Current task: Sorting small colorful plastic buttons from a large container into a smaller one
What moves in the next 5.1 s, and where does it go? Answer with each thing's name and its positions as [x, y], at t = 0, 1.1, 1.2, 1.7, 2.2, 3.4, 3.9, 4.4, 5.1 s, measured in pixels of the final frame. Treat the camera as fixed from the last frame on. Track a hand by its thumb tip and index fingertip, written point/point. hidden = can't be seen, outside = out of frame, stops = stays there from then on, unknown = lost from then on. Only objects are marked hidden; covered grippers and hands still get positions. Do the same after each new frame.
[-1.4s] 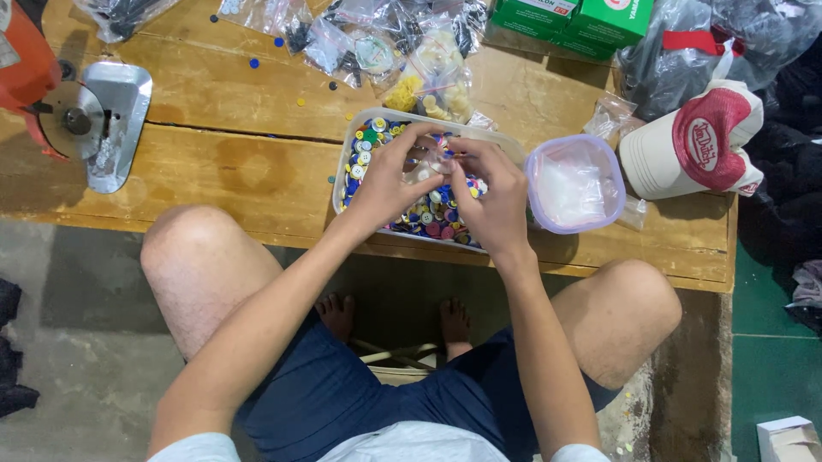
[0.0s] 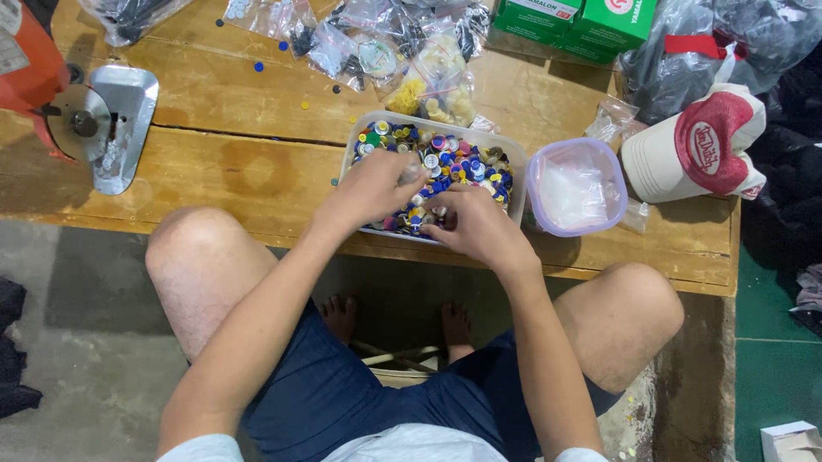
small clear zip bag of white buttons: [411, 171] [408, 161] [407, 160] [402, 156] [410, 162] [426, 172] [427, 166] [406, 146] [400, 142]
left hand: [422, 179]/[414, 183] [434, 170]/[441, 159] [436, 170]/[441, 158] [436, 162]/[438, 149] [442, 178]/[451, 155] [446, 196]/[453, 155] [437, 158]/[446, 161] [422, 141]/[431, 141] [426, 145]/[412, 130]
right hand: [431, 227]/[426, 208] [449, 176]/[441, 161] [447, 176]/[441, 162] [445, 171]/[447, 164] [445, 172]/[445, 164] [459, 172]/[438, 156] [448, 171]/[443, 161] [475, 185]/[472, 172] [466, 192]/[454, 178]

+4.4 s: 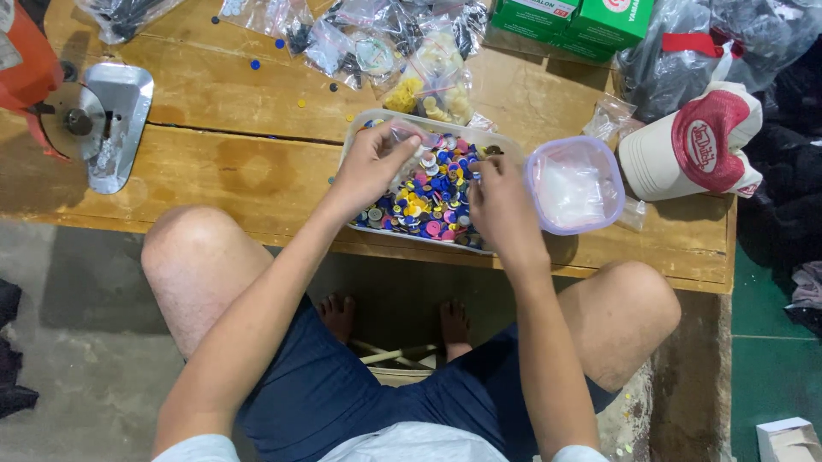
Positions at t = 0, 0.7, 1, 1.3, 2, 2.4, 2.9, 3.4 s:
small clear zip bag of white buttons: [403, 145] [397, 141] [390, 139] [392, 135] [371, 126] [378, 130] [382, 127] [406, 119]
left hand: [419, 140]/[428, 139] [423, 143]/[409, 129] [400, 127]/[409, 129] [398, 130]/[406, 132] [373, 104]/[381, 105] [379, 105]/[388, 108] [389, 103]/[397, 102] [416, 92]/[418, 100]
right hand: [473, 183]/[470, 170] [464, 191]/[452, 177] [460, 212]/[463, 200] [458, 198]/[457, 187] [366, 219]/[386, 168] [400, 217]/[390, 187] [443, 221]/[431, 185] [374, 212]/[371, 192]

